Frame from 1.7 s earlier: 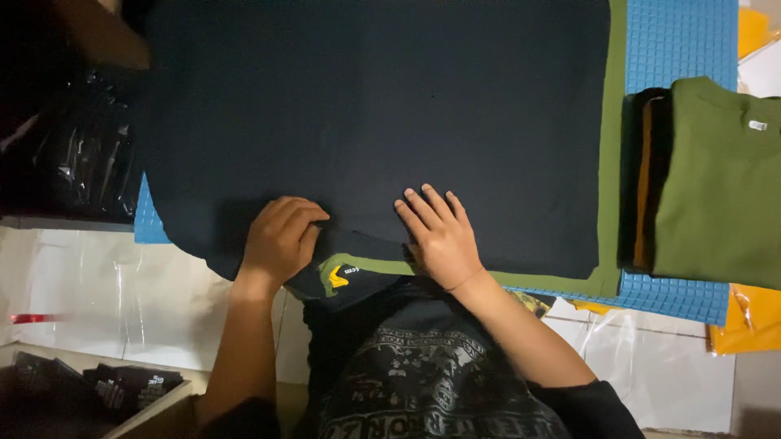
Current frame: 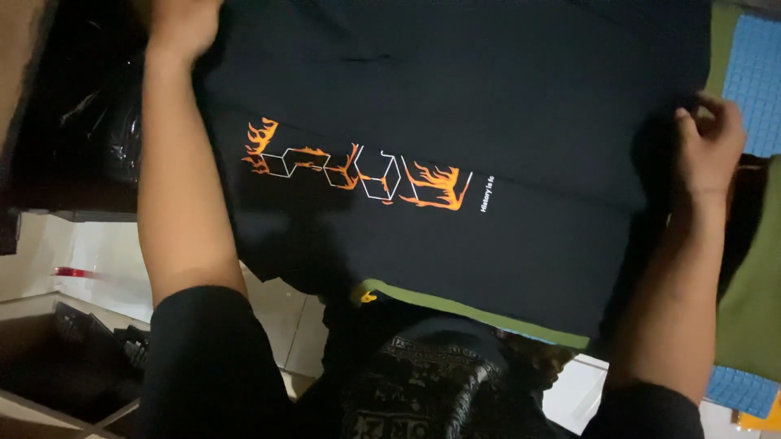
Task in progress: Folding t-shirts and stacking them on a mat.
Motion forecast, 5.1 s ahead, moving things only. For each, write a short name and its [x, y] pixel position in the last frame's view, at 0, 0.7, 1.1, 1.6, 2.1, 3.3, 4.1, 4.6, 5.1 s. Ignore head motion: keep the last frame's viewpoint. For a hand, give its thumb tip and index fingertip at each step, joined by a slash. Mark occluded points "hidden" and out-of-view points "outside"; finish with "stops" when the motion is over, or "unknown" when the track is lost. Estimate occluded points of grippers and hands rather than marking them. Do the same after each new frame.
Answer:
black t-shirt: [449, 83] [434, 73] [442, 80] [444, 85] stops
left hand: outside [184, 93]/[183, 98] [187, 109]/[182, 110] [186, 111]/[186, 117] [183, 116]/[189, 130] [465, 144]/[479, 99] [332, 165]/[323, 120] [284, 139]/[249, 103] [316, 70]/[288, 33]
right hand: [681, 110]/[701, 104] [646, 205]/[695, 178] [645, 213]/[691, 187] [649, 219]/[694, 195] [652, 218]/[697, 195] [501, 158]/[521, 112] [570, 181]/[625, 135] [332, 90]/[325, 67] [369, 53]/[382, 43]

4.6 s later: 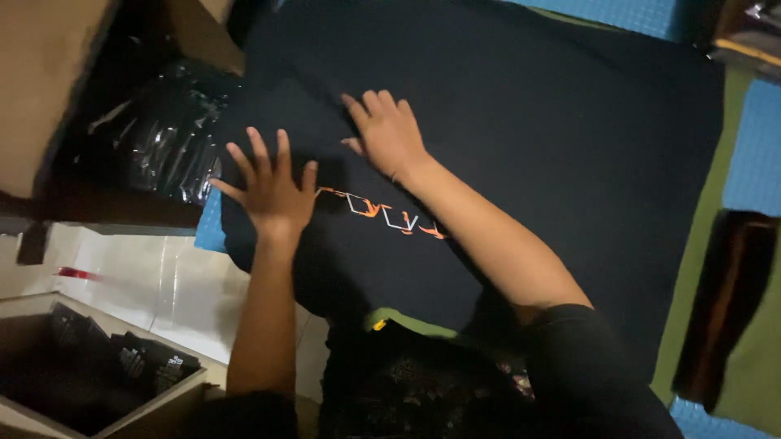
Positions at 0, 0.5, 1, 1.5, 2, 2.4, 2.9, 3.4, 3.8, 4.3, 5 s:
black t-shirt: [470, 132] [470, 132] [480, 122] [479, 121] [479, 126] [470, 123] [470, 123] [470, 123] [470, 124] [468, 134] [458, 157]
left hand: [309, 168]/[279, 133] [345, 105]/[321, 69] [311, 52]/[300, 37] [282, 94]/[272, 92] [286, 76]/[281, 82] [369, 133]/[379, 105] [381, 137]/[381, 99] [328, 189]/[329, 129] [273, 171]/[301, 134] [237, 170]/[271, 142] [393, 178]/[397, 140]
right hand: [359, 125]/[355, 103] [396, 91]/[409, 83] [389, 87]/[397, 80] [386, 140]/[373, 121] [406, 130]/[396, 106] [371, 174]/[382, 125] [500, 205]/[535, 159] [605, 279]/[646, 228] [648, 273]/[646, 233] [663, 305]/[647, 265] [646, 234]/[668, 199]

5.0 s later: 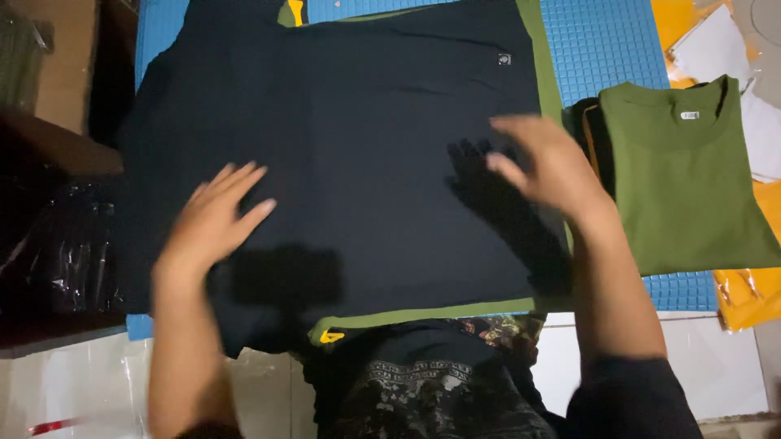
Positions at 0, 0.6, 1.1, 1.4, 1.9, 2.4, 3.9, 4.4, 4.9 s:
black t-shirt: [336, 165] [329, 164] [329, 164] [329, 164] [329, 164] [334, 177] [350, 224] [361, 225] [356, 225]
left hand: [271, 204]/[264, 172] [392, 84]/[383, 87] [399, 81]/[392, 75] [385, 121]/[386, 88] [310, 113]/[298, 84] [285, 109]/[280, 103] [139, 184]/[132, 177] [126, 186]/[130, 176] [119, 191]/[126, 179]
right hand: [490, 161]/[493, 126] [469, 72]/[501, 74] [498, 57]/[512, 40] [408, 130]/[422, 88] [484, 86]/[525, 50] [497, 80]/[504, 64] [272, 161]/[298, 134] [222, 267]/[226, 257] [242, 320]/[231, 299]

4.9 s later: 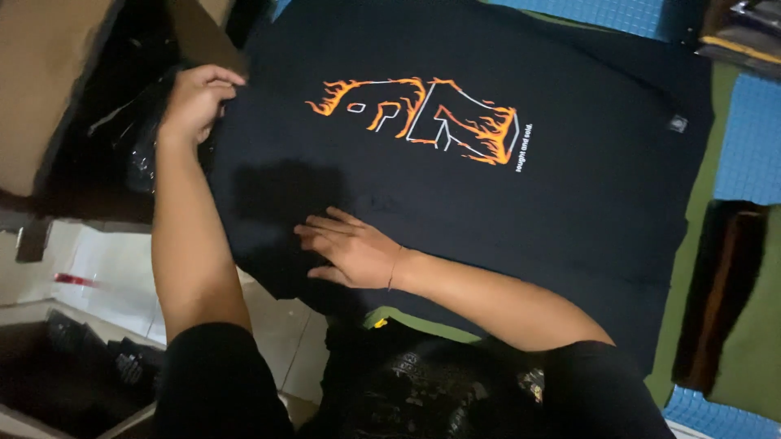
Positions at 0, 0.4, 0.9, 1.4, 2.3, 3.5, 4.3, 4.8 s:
left hand: [233, 94]/[243, 85] [234, 95]/[243, 82] [382, 200]/[401, 178] [465, 190]/[476, 162] [360, 146]/[344, 108] [302, 135]/[296, 97] [260, 237]/[280, 222] [253, 124]/[256, 129]
right hand: [312, 272]/[308, 247] [450, 245]/[456, 199] [629, 267]/[634, 232] [574, 235]/[607, 194] [608, 231]/[655, 204] [558, 220]/[596, 184] [370, 231]/[350, 221] [364, 164]/[369, 164]

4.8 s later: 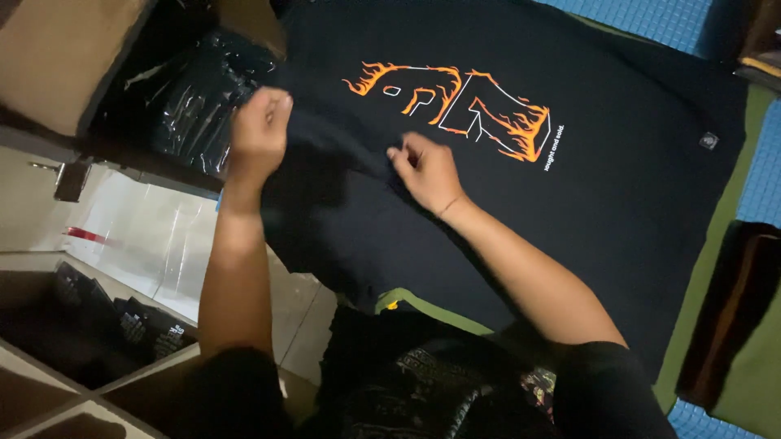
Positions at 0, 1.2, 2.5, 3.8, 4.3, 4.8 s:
black t-shirt: [458, 222] [476, 230] [476, 230] [469, 223] [458, 219] [462, 221]
left hand: [288, 103]/[290, 108] [397, 168]/[388, 124] [662, 241]/[683, 214] [507, 206]/[514, 212] [480, 215]/[480, 191] [500, 207]/[516, 170]
right hand: [393, 154]/[397, 154] [416, 161]/[419, 121] [650, 290]/[694, 277] [574, 234]/[592, 199] [593, 222]/[599, 200] [536, 227]/[544, 193]

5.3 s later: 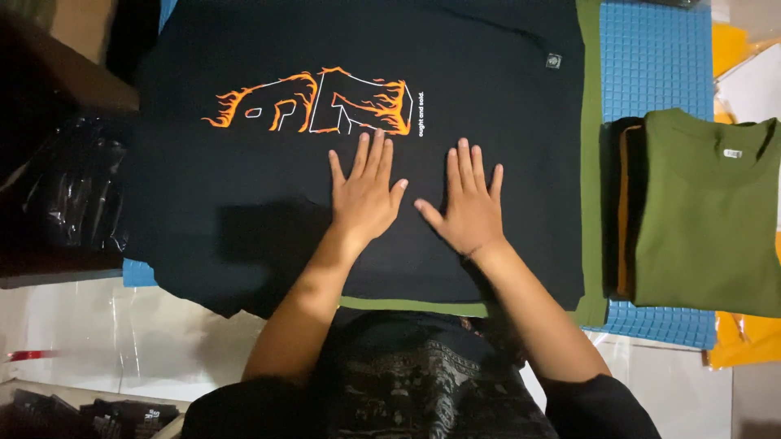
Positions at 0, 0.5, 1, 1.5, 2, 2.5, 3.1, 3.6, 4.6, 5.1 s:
black t-shirt: [360, 210] [360, 210] [362, 211] [409, 190] [370, 190] [355, 194] [334, 185] [335, 187] [410, 140] [406, 138]
left hand: [405, 180]/[389, 141] [389, 219]/[373, 176] [387, 216]/[372, 175] [496, 214]/[478, 167] [430, 177]/[444, 164] [308, 175]/[304, 151] [261, 169]/[246, 154] [317, 189]/[289, 162] [357, 179]/[341, 165] [350, 162]/[329, 148]
right hand: [415, 204]/[450, 151] [440, 211]/[462, 195] [455, 200]/[456, 187] [569, 185]/[588, 151] [477, 182]/[488, 115] [429, 162]/[434, 131] [385, 181]/[417, 173] [383, 173]/[396, 162] [457, 193]/[474, 173] [468, 174]/[489, 146]

